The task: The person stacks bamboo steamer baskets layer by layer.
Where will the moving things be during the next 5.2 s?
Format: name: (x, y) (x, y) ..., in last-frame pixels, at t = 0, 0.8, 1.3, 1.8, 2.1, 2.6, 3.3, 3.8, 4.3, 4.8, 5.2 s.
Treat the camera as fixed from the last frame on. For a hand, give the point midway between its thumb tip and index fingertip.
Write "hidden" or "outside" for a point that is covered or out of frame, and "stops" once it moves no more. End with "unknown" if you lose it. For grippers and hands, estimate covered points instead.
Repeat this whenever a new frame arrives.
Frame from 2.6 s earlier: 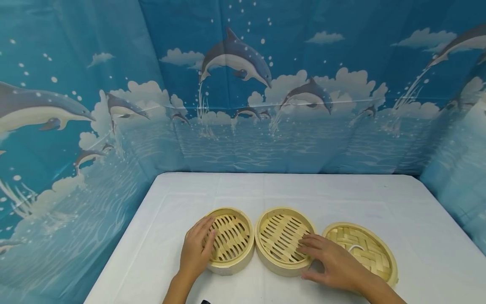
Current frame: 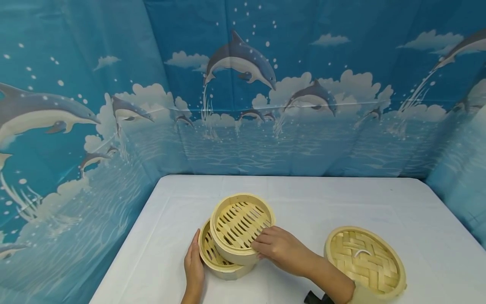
round slatted bamboo steamer basket: (242, 225) (227, 230) stops
right hand: (261, 254) (241, 260) (247, 259) (251, 255) (247, 259) (240, 263) (236, 263) (234, 263) (234, 263) (236, 260) (285, 237)

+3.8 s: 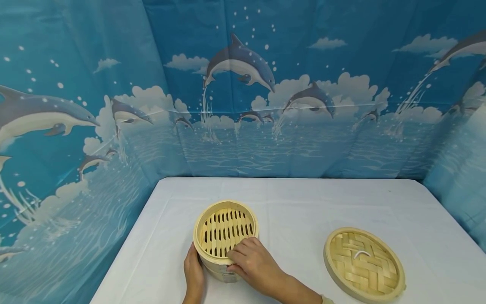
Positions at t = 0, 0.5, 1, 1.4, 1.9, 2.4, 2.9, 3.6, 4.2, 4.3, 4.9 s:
woven bamboo steamer lid: (364, 262) (364, 262) (364, 262) (364, 262) (364, 262) (364, 263) (363, 262) (346, 230) (259, 203) (249, 207) (226, 220)
right hand: (234, 265) (234, 265) (236, 262) (285, 238) (354, 244) (373, 252) (372, 254) (357, 220) (271, 192) (259, 195) (236, 209)

